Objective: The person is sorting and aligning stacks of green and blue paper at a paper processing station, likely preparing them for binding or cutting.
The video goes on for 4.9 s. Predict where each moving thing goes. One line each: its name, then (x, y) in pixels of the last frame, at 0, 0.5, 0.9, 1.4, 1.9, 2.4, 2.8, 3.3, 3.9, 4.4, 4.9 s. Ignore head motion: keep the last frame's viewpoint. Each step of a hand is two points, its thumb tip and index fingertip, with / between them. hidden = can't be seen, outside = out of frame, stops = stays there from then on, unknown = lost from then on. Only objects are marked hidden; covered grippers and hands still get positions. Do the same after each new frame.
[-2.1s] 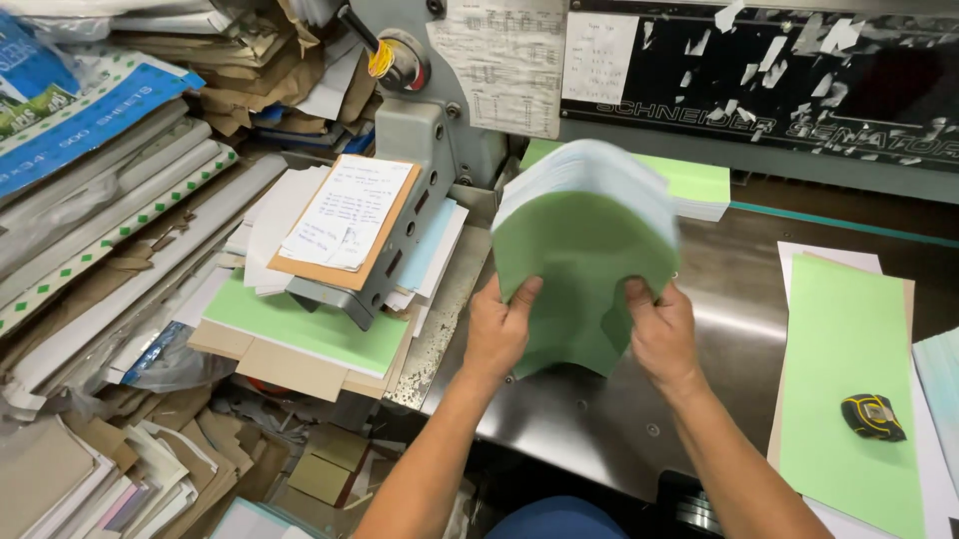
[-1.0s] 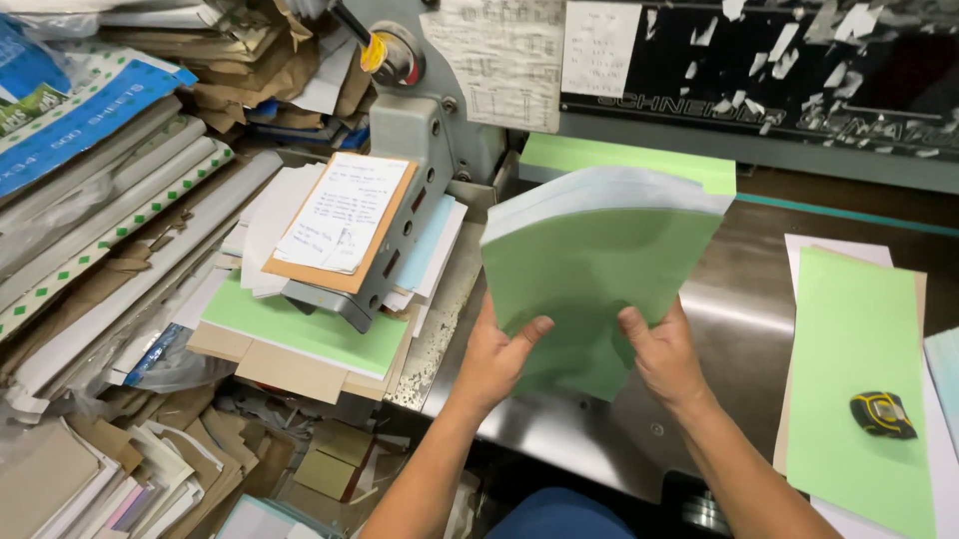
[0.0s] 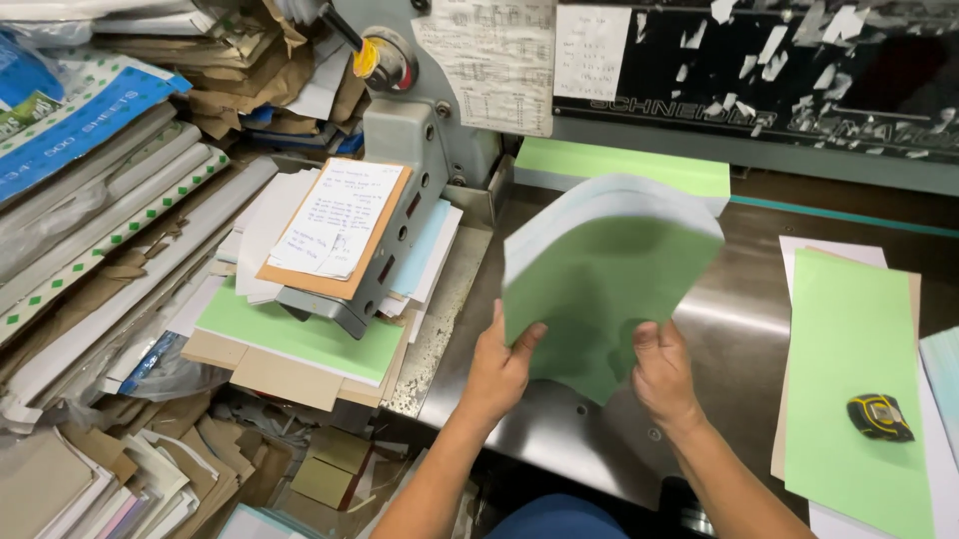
stack of blue paper with green cover sheet: (599, 281) (592, 278) (592, 290) (594, 286) (556, 283) (578, 376) (584, 341) (603, 343) (606, 387) (615, 350) (621, 355)
left hand: (544, 326)/(534, 289) (539, 330)/(539, 309) (541, 334)/(539, 311) (540, 337)/(540, 319) (535, 353)/(530, 344) (558, 389)/(560, 387) (551, 351)/(556, 354) (555, 355)/(560, 358) (484, 349)/(478, 339) (483, 337)/(484, 327) (480, 347)/(470, 331)
right hand: (641, 324)/(628, 290) (641, 316)/(626, 292) (631, 320)/(618, 307) (625, 322)/(611, 314) (611, 326)/(606, 318) (568, 331)/(576, 314) (792, 418)/(753, 415) (684, 393)/(687, 383) (728, 396)/(720, 383) (746, 369)/(742, 360) (794, 407)/(786, 392)

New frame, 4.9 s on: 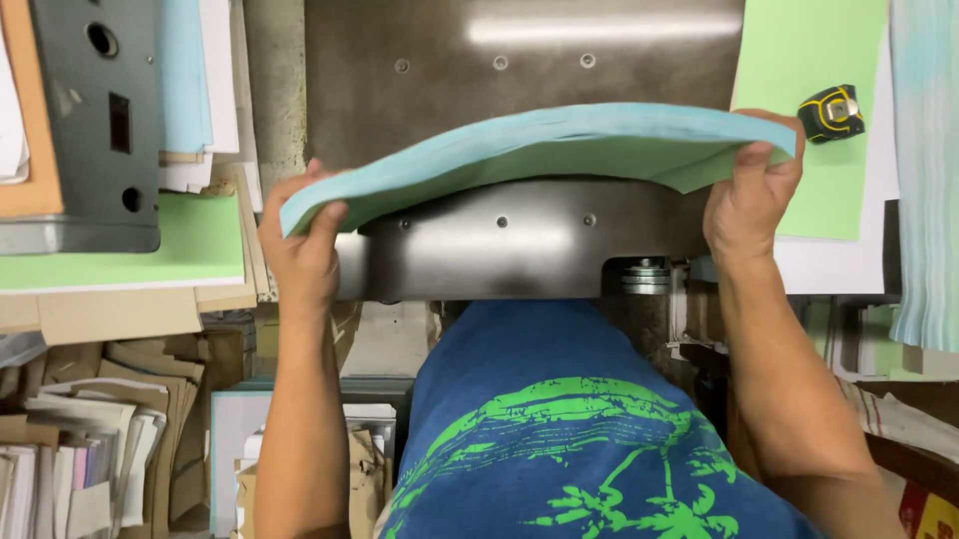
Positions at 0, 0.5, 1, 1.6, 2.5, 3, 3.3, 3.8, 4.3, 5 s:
stack of blue paper with green cover sheet: (539, 147) (530, 163) (549, 178) (550, 189) (530, 190) (532, 186) (530, 183) (530, 182) (530, 178) (525, 187)
left hand: (347, 198)/(324, 179) (354, 218)/(316, 190) (358, 222)/(335, 208) (343, 252)/(324, 219) (334, 237)/(301, 216) (335, 238)/(290, 211) (333, 239)/(289, 211) (341, 241)/(273, 202) (344, 221)/(314, 199) (357, 236)/(336, 214)
right hand: (762, 150)/(747, 128) (710, 164)/(727, 136) (738, 173)/(759, 131) (725, 179)/(761, 156) (705, 180)/(750, 153) (709, 184)/(754, 151) (714, 180)/(759, 151) (712, 180)/(757, 152) (712, 169)/(729, 145) (703, 185)/(721, 162)

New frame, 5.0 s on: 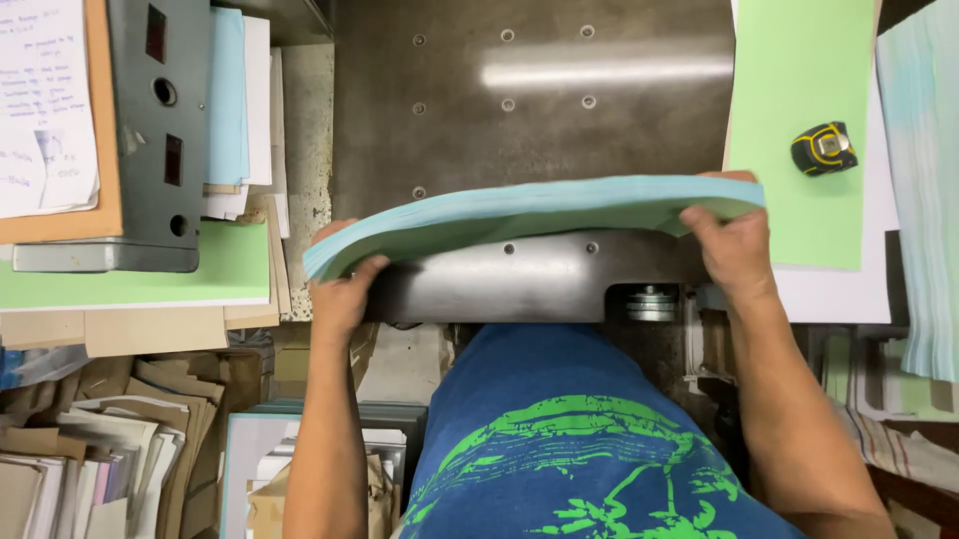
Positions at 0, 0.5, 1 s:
stack of blue paper with green cover sheet: (532, 213) (643, 265) (657, 204)
left hand: (376, 256)/(358, 236) (520, 178)/(516, 158) (625, 147)/(611, 85)
right hand: (699, 210)/(716, 190) (751, 339)/(753, 327) (715, 337)/(708, 331)

